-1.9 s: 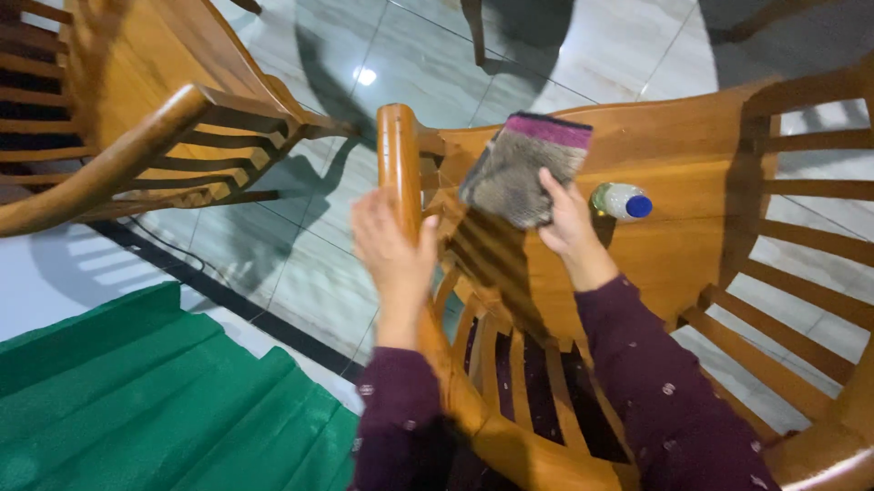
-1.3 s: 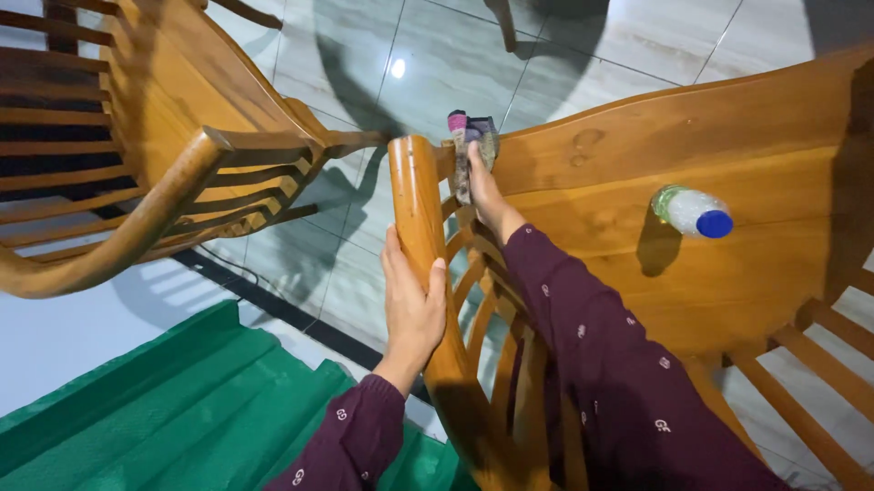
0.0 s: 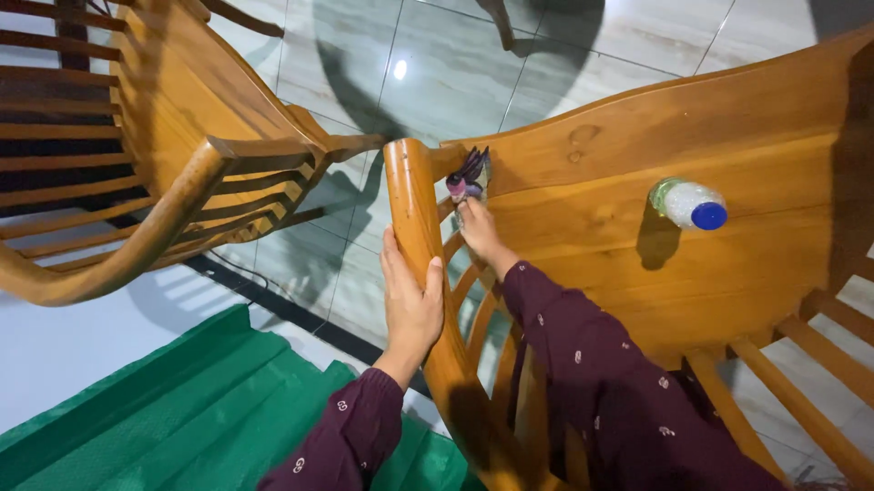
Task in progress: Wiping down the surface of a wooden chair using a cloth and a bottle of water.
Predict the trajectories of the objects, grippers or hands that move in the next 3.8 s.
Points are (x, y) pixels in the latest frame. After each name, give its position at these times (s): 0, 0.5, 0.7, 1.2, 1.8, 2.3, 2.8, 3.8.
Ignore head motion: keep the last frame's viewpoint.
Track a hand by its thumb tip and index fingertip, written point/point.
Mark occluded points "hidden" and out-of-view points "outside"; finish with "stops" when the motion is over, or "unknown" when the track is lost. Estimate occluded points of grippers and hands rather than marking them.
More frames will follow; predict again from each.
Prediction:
gray cloth with pink stripe: (468, 177) (468, 180) (483, 188) (461, 239) (461, 243) (504, 223) (470, 283) (477, 336)
right hand: (460, 202)/(460, 209) (461, 206)/(462, 211) (488, 194)/(482, 197) (460, 290)/(460, 284) (458, 291)/(458, 284) (509, 244)/(500, 227) (474, 337)/(469, 322) (500, 380)/(481, 374)

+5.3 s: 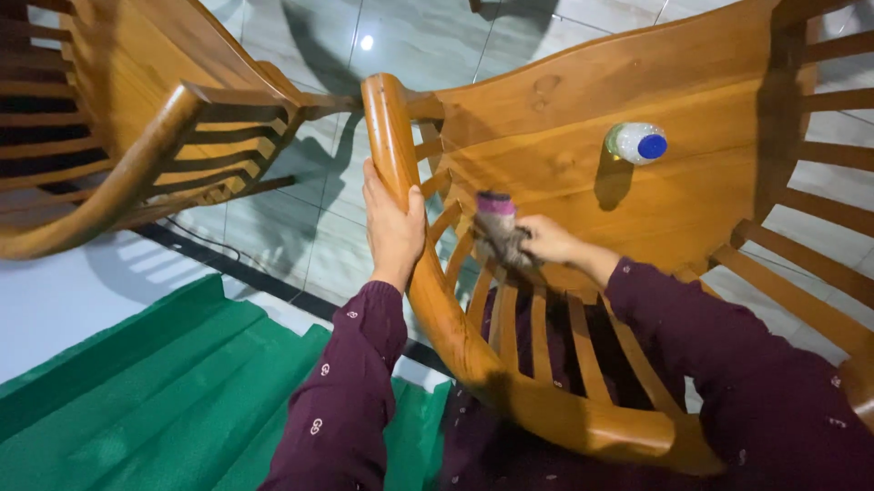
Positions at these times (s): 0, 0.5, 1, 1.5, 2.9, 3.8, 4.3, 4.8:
gray cloth with pink stripe: (500, 228) (482, 278) (487, 247) (480, 306) (510, 271) (535, 330) (527, 286) (574, 361)
right hand: (519, 247)/(504, 241) (485, 290)/(478, 297) (489, 278)/(478, 271) (506, 324)/(482, 313) (523, 291)/(511, 282) (570, 354)/(550, 352) (549, 308)/(544, 305) (616, 379)/(593, 383)

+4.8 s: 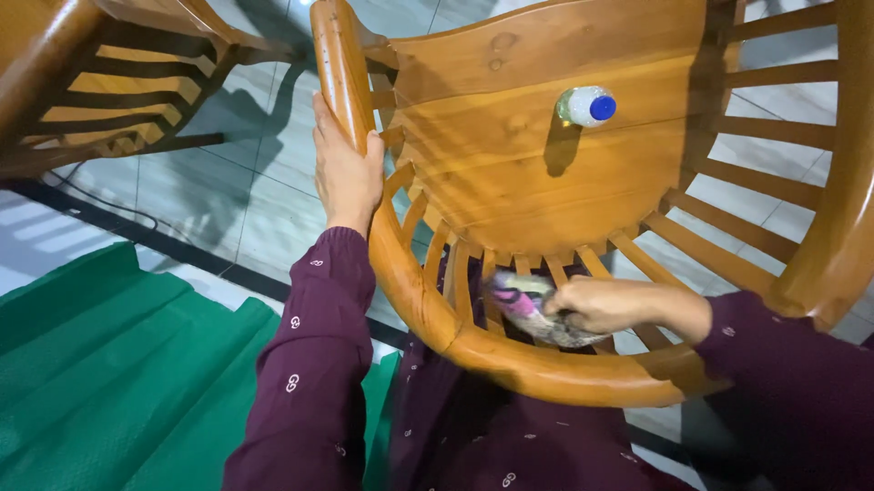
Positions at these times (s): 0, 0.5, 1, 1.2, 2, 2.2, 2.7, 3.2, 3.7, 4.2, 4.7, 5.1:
gray cloth with pink stripe: (533, 308) (511, 265) (517, 279) (543, 311) (541, 270) (535, 258) (555, 298) (626, 329) (581, 281) (569, 262) (665, 317) (610, 263)
left hand: (374, 136)/(310, 90) (368, 132)/(305, 85) (373, 129)/(310, 84) (376, 122)/(299, 79) (411, 246)/(325, 221) (406, 249)/(325, 219) (413, 244)/(323, 220) (409, 241)/(324, 220) (404, 246)/(324, 224) stops
right hand: (570, 323)/(550, 327) (528, 277)/(529, 280) (545, 290)/(531, 287) (572, 321)/(550, 315) (565, 294)/(554, 289) (557, 280)/(550, 272) (588, 305)/(566, 303) (681, 332)/(657, 334) (611, 281)/(598, 284) (578, 276)/(567, 274) (714, 322)/(704, 330) (628, 275)/(632, 272)

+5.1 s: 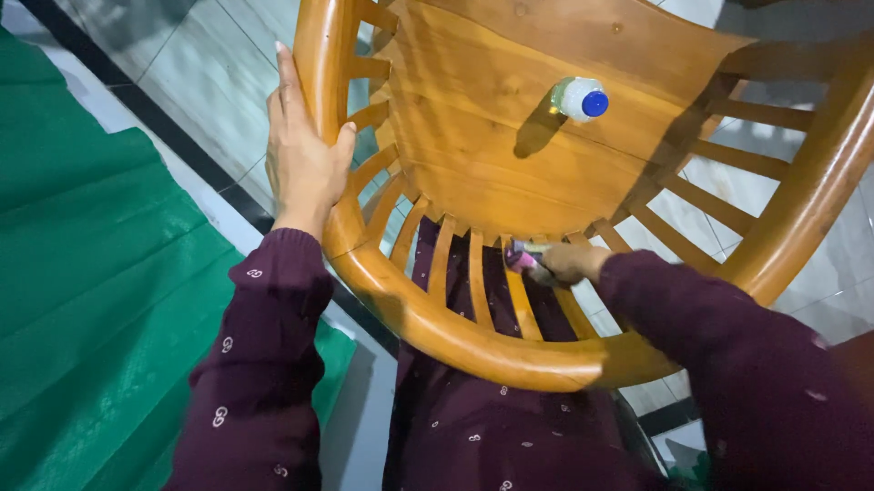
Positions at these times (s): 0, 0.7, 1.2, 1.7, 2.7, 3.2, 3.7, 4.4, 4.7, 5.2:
gray cloth with pink stripe: (530, 261) (553, 305) (583, 286) (560, 240) (617, 287) (589, 229) (619, 268) (660, 246) (625, 208) (663, 264)
left hand: (348, 129)/(270, 44) (349, 129)/(270, 46) (349, 132)/(271, 52) (347, 131)/(271, 48) (377, 210)/(262, 185) (396, 207)/(282, 185) (393, 208)/(282, 184) (393, 207)/(284, 186) (396, 210)/(290, 186) (390, 214)/(293, 187)
right hand: (539, 278)/(542, 276) (591, 312)/(574, 313) (589, 296)/(589, 294) (579, 250)/(580, 248) (646, 289)/(640, 289) (602, 244)/(603, 238) (648, 274)/(645, 276) (686, 260)/(682, 261) (636, 231)/(637, 228) (687, 254)/(686, 260)

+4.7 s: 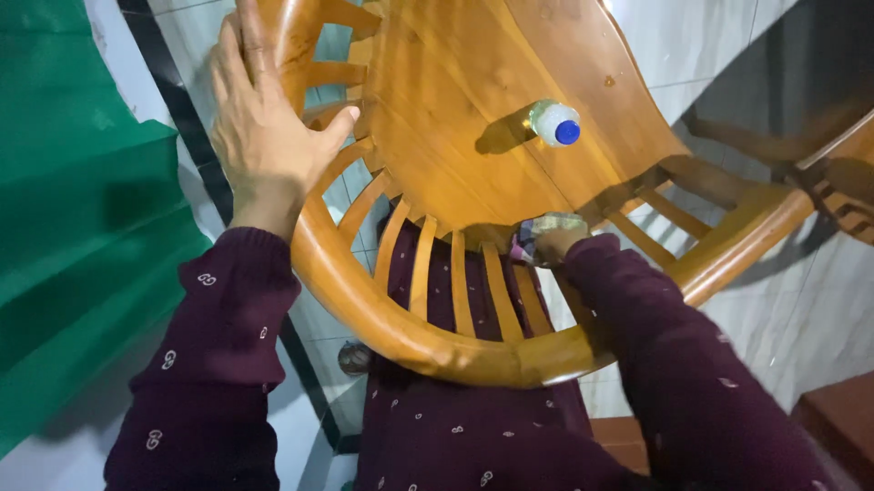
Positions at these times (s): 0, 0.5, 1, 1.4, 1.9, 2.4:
gray cloth with pink stripe: (541, 236) (553, 291) (589, 279) (572, 226) (597, 280) (636, 258)
left hand: (348, 114)/(238, 4) (339, 113)/(242, 8) (339, 114)/(246, 18) (340, 118)/(251, 28) (341, 113)/(252, 24) (341, 110)/(259, 33)
right hand: (540, 259)/(542, 258) (575, 291)/(571, 296) (577, 283)/(576, 290) (576, 244)/(582, 243) (628, 275)/(618, 280) (656, 254)/(663, 253)

